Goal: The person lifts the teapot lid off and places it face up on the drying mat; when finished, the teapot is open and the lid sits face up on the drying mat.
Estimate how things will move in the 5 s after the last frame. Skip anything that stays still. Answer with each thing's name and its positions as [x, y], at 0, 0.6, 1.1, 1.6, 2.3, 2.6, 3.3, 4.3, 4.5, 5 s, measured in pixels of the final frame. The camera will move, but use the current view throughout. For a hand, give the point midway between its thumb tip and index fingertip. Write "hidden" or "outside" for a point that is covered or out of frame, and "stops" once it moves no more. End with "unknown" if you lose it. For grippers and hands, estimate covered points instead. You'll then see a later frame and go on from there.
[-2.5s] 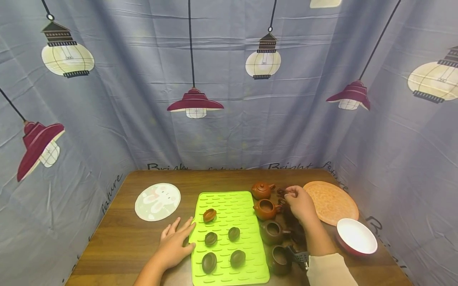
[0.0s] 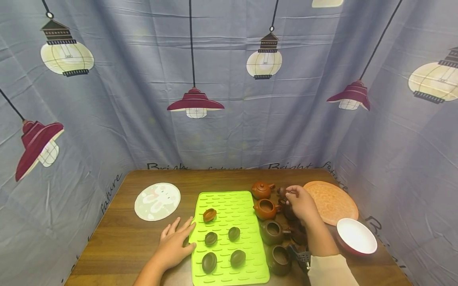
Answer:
dark brown teapot lid: [283, 195] [268, 192] [262, 192] [252, 192] [236, 199] [232, 206] [230, 211] stops
right hand: [291, 193] [275, 192] [268, 192] [257, 193] [242, 201] [239, 208] [238, 213] [251, 197] [261, 186] [266, 183]

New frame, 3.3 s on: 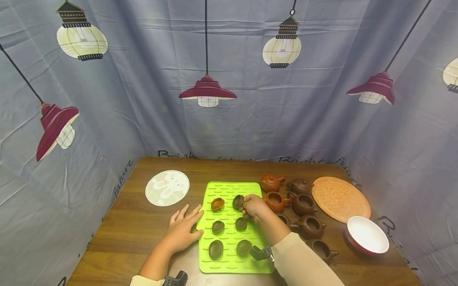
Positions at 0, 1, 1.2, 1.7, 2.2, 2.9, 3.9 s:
right hand: [246, 205] [260, 190] [271, 179] [276, 177] [275, 179] [276, 176] [271, 174]

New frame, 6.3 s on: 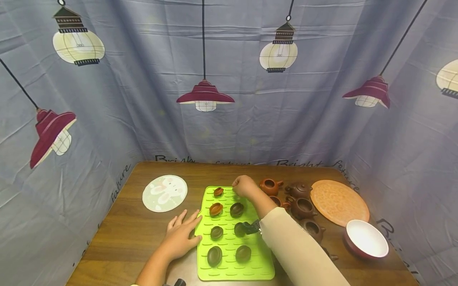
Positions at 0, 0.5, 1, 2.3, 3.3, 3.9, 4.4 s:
small dark brown teapot lid: [300, 188] [300, 188] [300, 188] [302, 184] [279, 172] [249, 178] [238, 189]
right hand: [238, 189] [280, 174] [305, 183] [310, 183] [283, 174] [254, 180] [244, 190]

